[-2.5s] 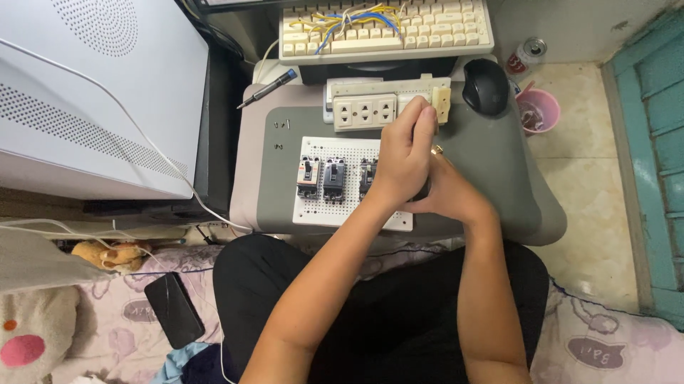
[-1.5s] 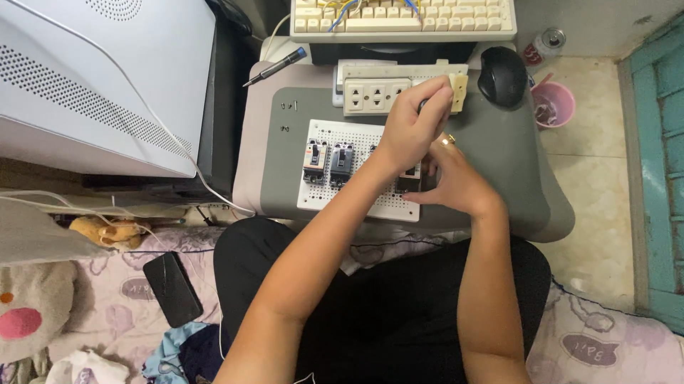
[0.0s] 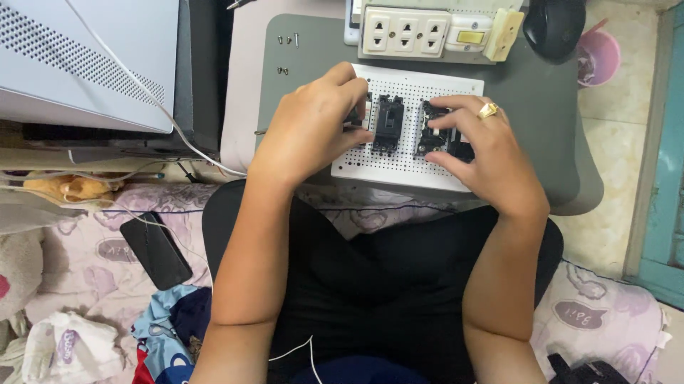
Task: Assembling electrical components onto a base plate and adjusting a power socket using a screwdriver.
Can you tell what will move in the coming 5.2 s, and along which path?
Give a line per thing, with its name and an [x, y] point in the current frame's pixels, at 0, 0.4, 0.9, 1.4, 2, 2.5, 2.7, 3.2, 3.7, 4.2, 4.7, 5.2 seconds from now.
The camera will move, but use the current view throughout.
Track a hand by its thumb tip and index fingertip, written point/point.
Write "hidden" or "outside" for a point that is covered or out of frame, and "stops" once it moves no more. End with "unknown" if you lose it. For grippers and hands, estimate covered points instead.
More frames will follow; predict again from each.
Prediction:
black-handled screwdriver: [305, 126] [325, 119] [338, 121] [336, 121] [334, 121] [333, 121] [333, 122] [332, 120] [335, 114] [331, 106] stops
left hand: [367, 138]/[348, 116] [395, 148]/[386, 105] [386, 145]/[393, 107] [390, 145]/[397, 107] [388, 146]/[396, 107] [391, 145]/[396, 108] [390, 144]/[395, 108] [398, 136]/[392, 112] [402, 113]/[394, 103] [366, 135]/[364, 101] [372, 116]/[363, 98] [367, 116]/[366, 96]
right hand: [427, 155]/[435, 131] [433, 161]/[439, 108] [466, 133]/[463, 104] [467, 112]/[455, 109] [425, 113]/[424, 111] [428, 137]/[433, 131] [432, 133]/[433, 130] [423, 148]/[434, 126] [417, 158]/[432, 134] [418, 160]/[433, 128] stops

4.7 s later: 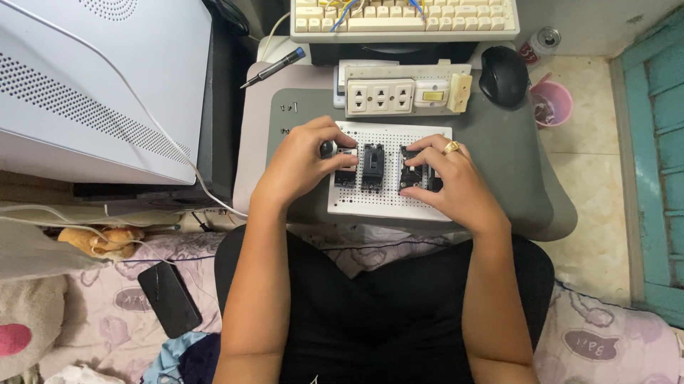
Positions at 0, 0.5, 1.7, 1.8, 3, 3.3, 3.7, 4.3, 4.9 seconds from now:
black-handled screwdriver: [324, 150] [325, 152] [328, 144] [328, 145] [321, 169] [325, 161] [321, 166] [326, 161] [328, 165]
left hand: [359, 160]/[350, 147] [355, 161]/[352, 145] [357, 150]/[352, 139] [358, 149]/[355, 138] [377, 184]/[372, 147] [380, 158]/[378, 142] [373, 180]/[370, 154] [379, 153]/[374, 143] [378, 155]/[375, 143]
right hand: [402, 194]/[411, 166] [402, 194]/[410, 166] [402, 193]/[408, 165] [402, 193]/[409, 165] [401, 194]/[407, 164] [401, 194]/[407, 164] [400, 194]/[406, 164] [407, 165]/[406, 154] [405, 174]/[412, 161]

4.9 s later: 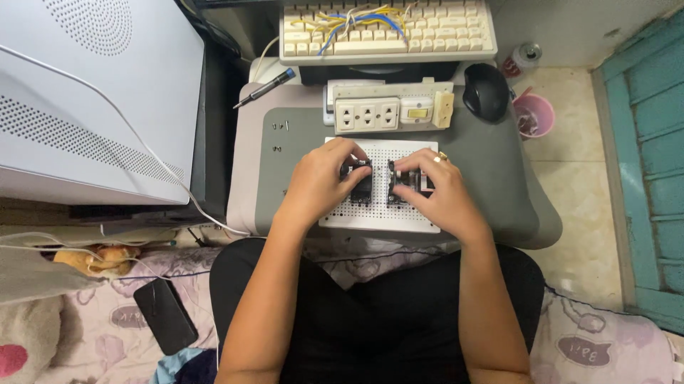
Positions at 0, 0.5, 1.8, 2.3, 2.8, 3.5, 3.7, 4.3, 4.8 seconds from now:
left hand: [366, 171]/[363, 160] [365, 172]/[363, 160] [364, 171]/[363, 159] [365, 171]/[364, 159] [365, 171]/[363, 161] [364, 175]/[361, 167] [367, 199]/[362, 170] [368, 185]/[361, 170] [368, 182]/[363, 169]
right hand: [393, 188]/[399, 176] [393, 194]/[398, 182] [421, 187]/[416, 171] [421, 170]/[417, 166] [420, 187]/[422, 167] [423, 172]/[426, 169] [422, 178]/[424, 169] [410, 201]/[414, 165] [408, 198]/[413, 164]

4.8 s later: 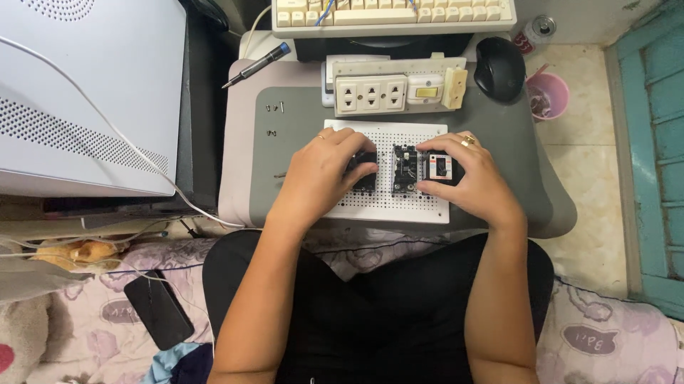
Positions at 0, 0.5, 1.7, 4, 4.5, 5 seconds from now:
white perforated base plate with circuit breakers: [386, 171] [386, 172] [383, 169] [62, 363] [96, 318] [91, 319]
black-handled screwdriver: [315, 170] [320, 165] hidden hidden hidden [141, 369]
left hand: [372, 169]/[367, 154] [372, 160]/[366, 149] [347, 187]/[345, 145] outside [111, 345]/[78, 357] [154, 322]/[153, 319]
right hand: [415, 186]/[420, 149] [414, 186]/[419, 149] [445, 322]/[498, 309] unknown

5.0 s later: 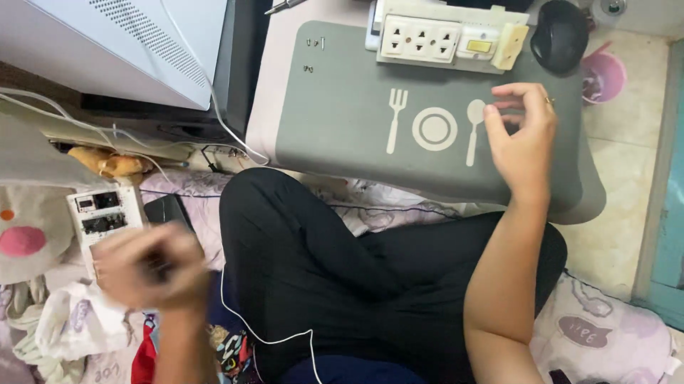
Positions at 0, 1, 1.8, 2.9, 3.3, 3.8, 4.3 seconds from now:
cream power socket board with yellow switch: [451, 38] [453, 57] [431, 115] [431, 126] [431, 125] [432, 130] [433, 132]
black-handled screwdriver: [158, 269] [349, 90] [377, 84] [406, 69] [417, 63] [405, 78] [422, 79]
left hand: [174, 230]/[174, 227] [400, 87]/[415, 38] [404, 83]/[404, 44] [389, 59]/[396, 58] [415, 63]/[449, 25] [430, 81]/[422, 58] [425, 83]/[436, 62]
right hand: [492, 106]/[498, 95] [503, 94]/[539, 66] [404, 138]/[409, 96] [400, 144]/[409, 104] [400, 141]/[413, 106] [386, 138]/[396, 100] [391, 140]/[403, 117]

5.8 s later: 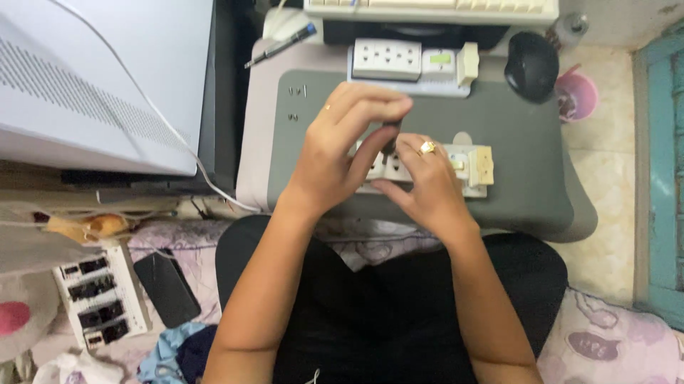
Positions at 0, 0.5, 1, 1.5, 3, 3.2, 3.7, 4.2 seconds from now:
left hand: [392, 121]/[407, 109] [386, 129]/[405, 125] [398, 119]/[411, 120] [410, 123]/[431, 110] [394, 127]/[409, 120] [409, 127]/[421, 117] [382, 120]/[394, 110] [401, 125]/[403, 112]
right hand: [374, 179]/[390, 147] [359, 136]/[382, 141] [377, 119]/[400, 142] [379, 129]/[407, 135] [370, 125]/[393, 147] [377, 130]/[386, 146] [362, 131]/[384, 150] [376, 162]/[388, 152]

